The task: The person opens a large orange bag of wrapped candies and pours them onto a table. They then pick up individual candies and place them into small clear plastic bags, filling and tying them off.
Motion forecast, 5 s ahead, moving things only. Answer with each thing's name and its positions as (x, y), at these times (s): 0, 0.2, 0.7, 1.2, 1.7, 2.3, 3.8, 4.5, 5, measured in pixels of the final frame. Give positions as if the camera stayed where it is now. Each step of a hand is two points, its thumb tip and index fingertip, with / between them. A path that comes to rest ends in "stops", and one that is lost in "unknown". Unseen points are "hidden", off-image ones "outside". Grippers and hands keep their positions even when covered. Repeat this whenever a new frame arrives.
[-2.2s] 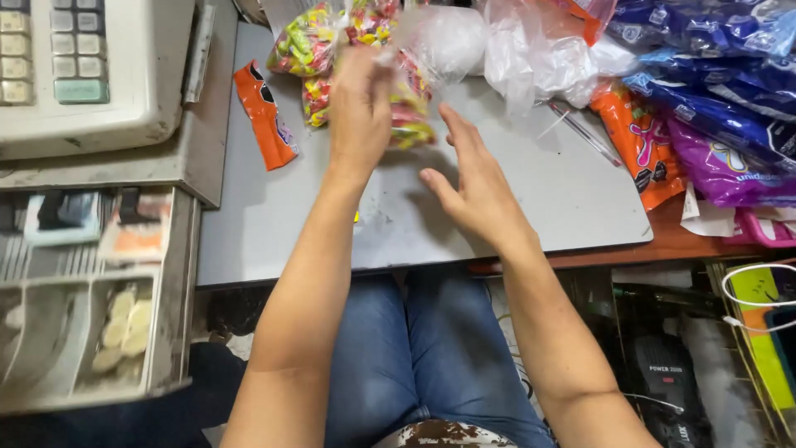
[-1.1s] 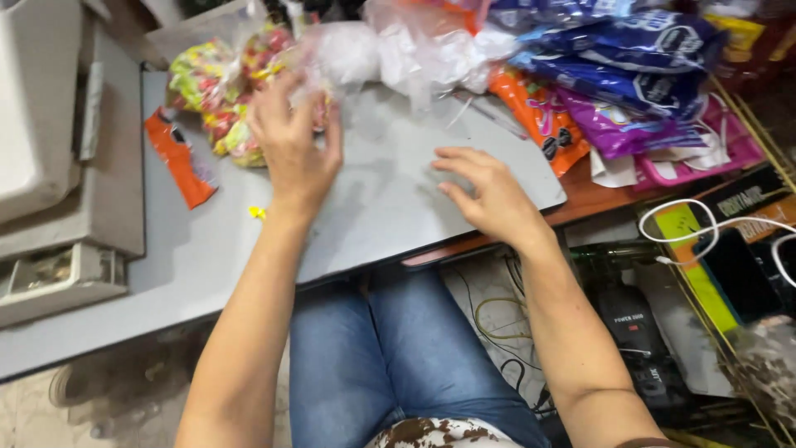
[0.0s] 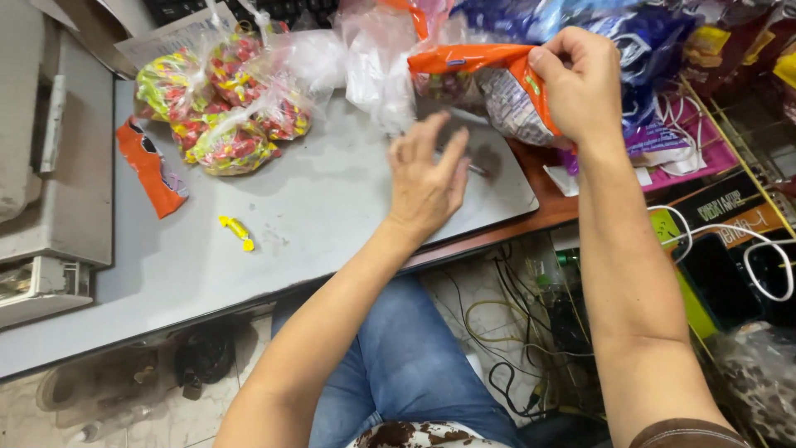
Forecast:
large orange candy bag: (491, 87) (507, 81) (585, 105) (455, 143) (275, 234) (262, 153) (314, 186) (297, 217) (305, 298)
left hand: (463, 162)/(463, 134) (431, 149)/(416, 89) (450, 122)/(439, 116) (335, 136)/(341, 128) (270, 171)/(259, 171) (256, 84)/(267, 104) (310, 168)/(303, 164) (293, 185)/(308, 183) (287, 281)/(313, 293)
right hand: (535, 53)/(540, 72) (555, 47)/(559, 64) (667, 55)/(667, 64) (521, 85)/(516, 102) (390, 100)/(388, 101) (304, 109)/(314, 98) (357, 111)/(328, 152) (295, 210)/(322, 195) (330, 311)/(349, 281)

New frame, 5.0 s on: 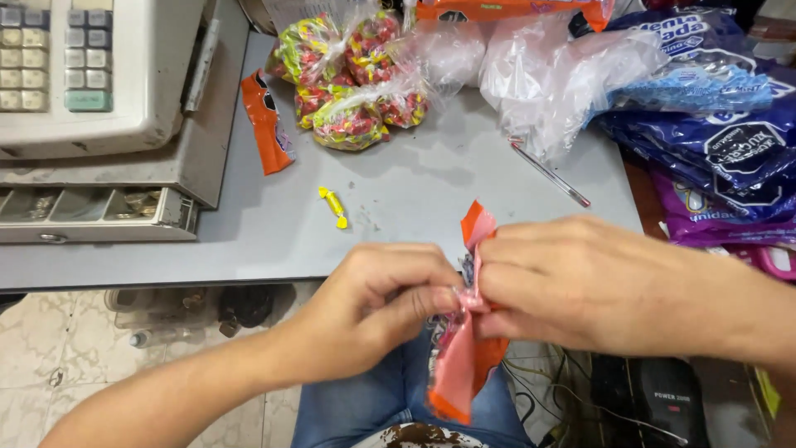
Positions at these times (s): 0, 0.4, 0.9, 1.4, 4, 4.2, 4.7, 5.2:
large orange candy bag: (465, 317) (467, 273) (490, 140) (579, 41) hidden outside (694, 2) outside
left hand: (455, 296)/(465, 311) (476, 352)/(470, 350) (427, 139)/(418, 163) outside/(492, 12) (472, 206)/(420, 123) (470, 207)/(421, 126) (476, 202)/(428, 126) (477, 182)/(435, 110)
right hand: (474, 332)/(500, 307) (515, 350)/(537, 343) (595, 171)/(612, 164) (593, 138)/(495, 113) outside outside (675, 39)/(688, 5) outside

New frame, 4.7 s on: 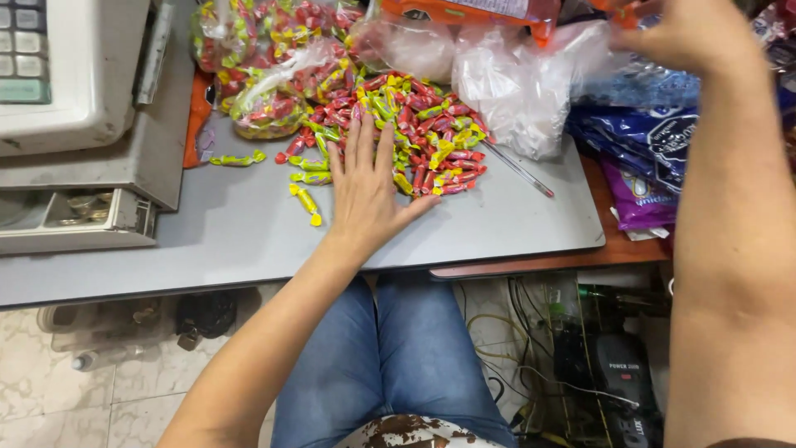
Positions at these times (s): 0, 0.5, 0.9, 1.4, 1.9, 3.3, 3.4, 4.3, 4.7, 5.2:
large orange candy bag: (628, 10) (590, 13) stops
small clear plastic bag: hidden (561, 10) (427, 129) (429, 89) (403, 97) (393, 99) (393, 96) (386, 100) (338, 139) (385, 124)
left hand: (439, 199)/(389, 125) (440, 180)/(396, 110) (423, 142)/(427, 135) (352, 101)/(343, 77) (330, 85)/(317, 70) (305, 78)/(290, 66) (302, 81)/(289, 57) (290, 76)/(249, 39) (417, 132)/(410, 135) (369, 101)/(368, 111)
right hand: (612, 43)/(622, 11) outside (454, 35)/(464, 33) (529, 52)/(541, 59) (482, 70)/(513, 74) (481, 80)/(516, 72) (481, 85)/(516, 70) (473, 81)/(501, 76) (402, 126)/(432, 105) (421, 111)/(443, 95)

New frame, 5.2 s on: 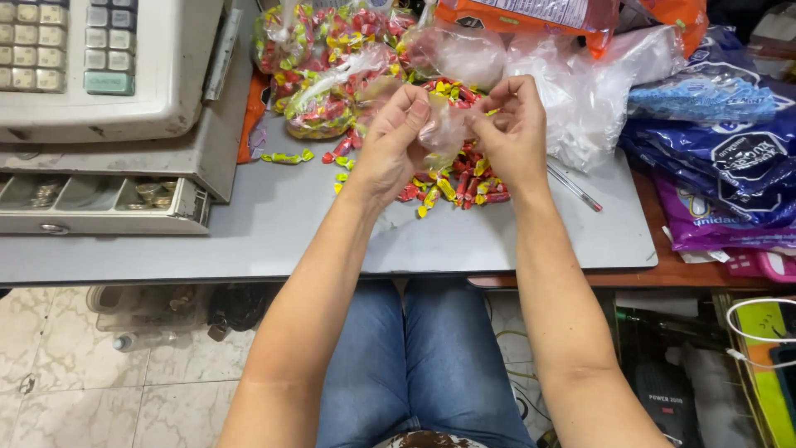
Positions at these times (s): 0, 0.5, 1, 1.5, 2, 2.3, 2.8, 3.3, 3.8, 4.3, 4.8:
small clear plastic bag: (435, 127) (437, 108) (441, 91) (469, 136) (441, 143) (452, 133) (460, 137) (435, 129) (453, 139) (442, 123) (450, 119)
yellow wrapped candy: hidden hidden hidden hidden hidden hidden hidden (466, 248) (481, 130) hidden hidden
left hand: (424, 103)/(422, 113) (405, 125)/(401, 123) (422, 125)/(447, 126) (448, 116)/(495, 117) (442, 132)/(475, 114) (436, 114)/(463, 97) (441, 123)/(473, 100) (425, 105)/(442, 79) (457, 110)/(472, 92) (424, 108)/(453, 84) (444, 89)/(468, 71)
right hand: (470, 116)/(494, 101) (466, 136)/(489, 127) (460, 121)/(455, 102) (485, 125)/(485, 111) (470, 139)/(458, 136) (502, 163)/(478, 151) (481, 117)/(486, 109) (444, 228)/(459, 202) (468, 124)/(477, 124) (499, 148)/(480, 124) (489, 155)/(487, 142)

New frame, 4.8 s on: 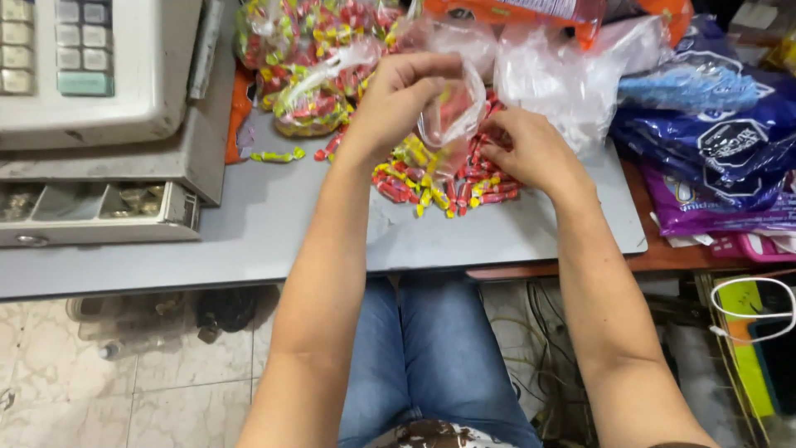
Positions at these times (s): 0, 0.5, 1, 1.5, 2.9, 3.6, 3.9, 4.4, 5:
small clear plastic bag: (448, 115) (449, 132) (449, 111) (450, 111) (447, 106) (446, 108) stops
green wrapped candy: hidden hidden hidden hidden hidden (525, 153) (522, 89) hidden hidden
green wrapped candy: hidden hidden hidden hidden hidden hidden hidden (508, 119) (532, 69)
red wrapped candy: (488, 139) (469, 74) hidden hidden hidden hidden hidden hidden hidden
left hand: (441, 84)/(464, 66) (444, 92)/(471, 76) (431, 78)/(461, 76) (434, 78)/(462, 64) (436, 79)/(461, 56) (437, 79)/(462, 58) (444, 83)/(470, 62) (436, 77)/(461, 50) (438, 80)/(463, 54)
right hand: (484, 149)/(482, 136) (465, 94)/(487, 70) (505, 202)/(502, 167) (510, 174)/(508, 156) (511, 172)/(522, 141) (532, 169)/(525, 156) (507, 96)/(537, 72) (521, 127)/(516, 119) (545, 75)/(528, 51)

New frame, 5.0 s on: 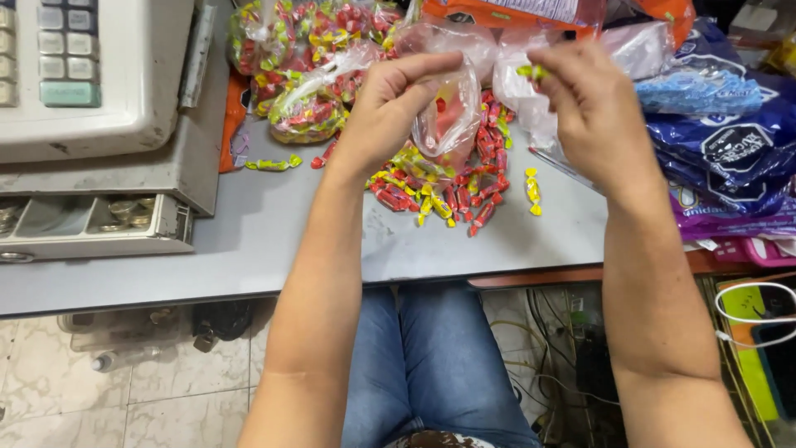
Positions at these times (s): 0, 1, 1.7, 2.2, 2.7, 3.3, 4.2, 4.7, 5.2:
small clear plastic bag: (445, 118) (446, 112) (430, 130) (442, 91) (451, 98) (448, 99) (445, 101) (454, 107) (452, 104)
yellow wrapped candy: (534, 192) (534, 192) (428, 81) hidden hidden hidden hidden hidden hidden
red wrapped candy: hidden hidden hidden (497, 143) (511, 54) hidden hidden hidden hidden
red wrapped candy: (484, 214) (484, 214) (484, 214) (484, 214) (484, 214) (484, 214) (484, 214) (524, 115) hidden
left hand: (435, 83)/(461, 56) (442, 84)/(460, 54) (423, 92)/(449, 46) (447, 83)/(430, 10) (460, 96)/(454, 25) (449, 91)/(447, 25) (444, 90)/(448, 31) (451, 98)/(458, 39) (447, 92)/(454, 36)
right hand: (546, 78)/(529, 53) (524, 174)/(526, 149) (452, 106)/(445, 89) (491, 164)/(503, 142) (481, 70)/(535, 57) (518, 200)/(500, 203) (494, 210)/(484, 196) (514, 115)/(522, 119) (501, 146)/(500, 117)

